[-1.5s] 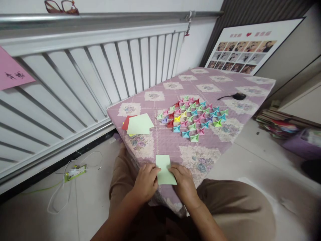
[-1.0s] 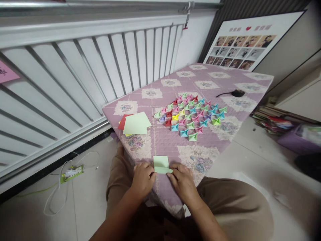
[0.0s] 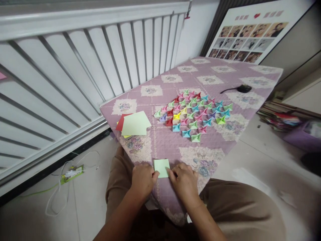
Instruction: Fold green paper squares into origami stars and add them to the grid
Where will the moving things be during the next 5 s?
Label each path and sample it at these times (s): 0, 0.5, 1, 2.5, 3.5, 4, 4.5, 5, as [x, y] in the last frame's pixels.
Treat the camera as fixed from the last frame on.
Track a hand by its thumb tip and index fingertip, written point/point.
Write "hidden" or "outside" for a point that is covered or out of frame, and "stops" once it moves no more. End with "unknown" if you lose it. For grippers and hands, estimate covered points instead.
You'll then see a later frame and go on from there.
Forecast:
left hand: [157, 172]/[152, 176] [157, 171]/[152, 175] [157, 171]/[152, 174] [164, 180]/[165, 177] [154, 185]/[158, 179] [153, 184]/[158, 179] [154, 171]/[160, 165] [154, 174]/[156, 159]
right hand: [168, 169]/[173, 176] [169, 168]/[173, 176] [169, 168]/[173, 176] [171, 175]/[167, 170] [173, 182]/[170, 172] [164, 171]/[163, 162] [161, 173]/[163, 161] [169, 171]/[169, 159]

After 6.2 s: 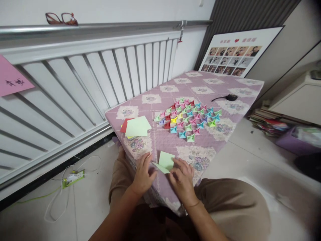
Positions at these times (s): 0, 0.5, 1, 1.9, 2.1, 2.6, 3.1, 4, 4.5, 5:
light green folding paper: [165, 163] [166, 171] [167, 168] [167, 164] [166, 163] [166, 163] [166, 163] [166, 163] [168, 162] [170, 163]
left hand: [153, 170]/[153, 155] [157, 177]/[162, 177] [159, 171]/[162, 170] [153, 170]/[154, 171] [154, 169]/[152, 171] [154, 167]/[151, 169] [154, 167]/[151, 167] [154, 166]/[151, 165] [159, 172]/[163, 168] [158, 173]/[164, 171]
right hand: [170, 171]/[170, 173] [171, 176]/[169, 171] [168, 177]/[166, 175] [166, 170]/[169, 175] [166, 169]/[170, 174] [166, 168]/[170, 173] [166, 167]/[170, 172] [166, 167]/[170, 173] [167, 168]/[171, 172] [167, 176]/[164, 171]

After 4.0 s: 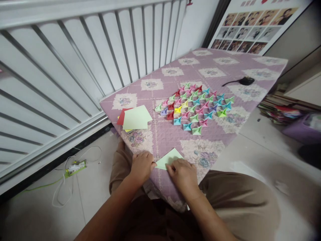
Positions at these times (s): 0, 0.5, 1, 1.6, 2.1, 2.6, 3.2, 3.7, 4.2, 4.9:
light green folding paper: [169, 159] [172, 158] [173, 160] [171, 160] [171, 161] [169, 161] [171, 160] [172, 159] [166, 165] [172, 164]
left hand: [155, 163]/[152, 161] [161, 170]/[165, 165] [160, 171]/[167, 168] [148, 170]/[155, 168] [145, 172]/[152, 168] [155, 170]/[152, 166] [158, 169]/[157, 167] [158, 166]/[158, 165] [149, 152]/[155, 148] [168, 179]/[171, 173]
right hand: [169, 164]/[173, 170] [170, 165]/[175, 170] [170, 174]/[167, 168] [169, 178]/[166, 170] [176, 179]/[172, 172] [170, 170]/[171, 167] [171, 172]/[170, 167] [171, 169]/[171, 171] [175, 164]/[174, 162] [179, 166]/[176, 164]

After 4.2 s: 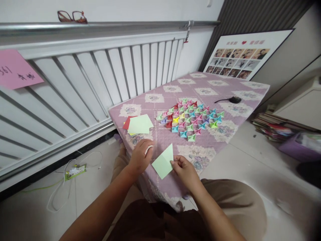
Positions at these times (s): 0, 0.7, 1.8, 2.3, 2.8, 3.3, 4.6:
light green folding paper: [164, 162] [169, 164] [168, 162] [168, 161] [168, 162] [169, 162] [171, 161]
left hand: [151, 147]/[156, 144] [165, 177]/[168, 171] [157, 163]/[157, 166] [158, 162]/[155, 165] [158, 162]/[155, 164] [159, 162]/[154, 164] [161, 169]/[165, 167]
right hand: [171, 161]/[171, 160] [175, 167]/[173, 165] [170, 167]/[173, 172] [170, 166]/[174, 172] [170, 166]/[173, 171] [170, 166]/[174, 172] [169, 175]/[165, 168]

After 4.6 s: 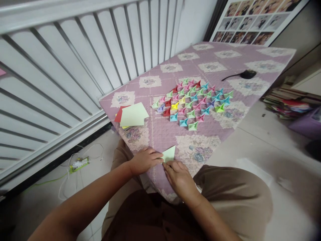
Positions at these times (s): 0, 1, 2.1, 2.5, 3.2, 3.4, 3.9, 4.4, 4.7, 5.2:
light green folding paper: [169, 155] [166, 157] [166, 151] [177, 139] [184, 141] [178, 143] [181, 153] [180, 156] [181, 155] [181, 153]
left hand: [157, 164]/[162, 162] [146, 163]/[153, 161] [160, 157]/[159, 147] [156, 150]/[153, 143] [183, 144]/[178, 150] [177, 146]/[174, 146] [177, 156]/[178, 155] [175, 155]/[175, 155] [177, 156]/[178, 156] [176, 156]/[178, 154]
right hand: [166, 170]/[162, 163] [174, 174]/[169, 168] [170, 159]/[170, 158] [179, 144]/[179, 150] [185, 148]/[184, 154] [196, 143]/[190, 143] [191, 154]/[185, 152] [188, 154]/[182, 154] [188, 151]/[181, 154] [184, 153]/[182, 157]

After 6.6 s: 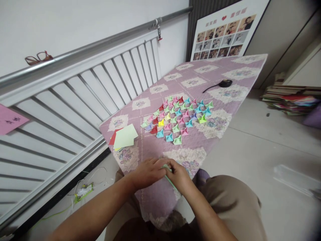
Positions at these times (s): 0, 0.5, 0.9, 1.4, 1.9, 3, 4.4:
light green folding paper: [168, 174] [166, 170] [165, 169] [167, 168] [166, 173] [162, 165] [165, 160]
left hand: [162, 173]/[166, 176] [160, 173]/[161, 172] [160, 172]/[161, 172] [163, 176]/[161, 177] [159, 175]/[158, 176] [154, 170]/[157, 171] [165, 170]/[165, 170]

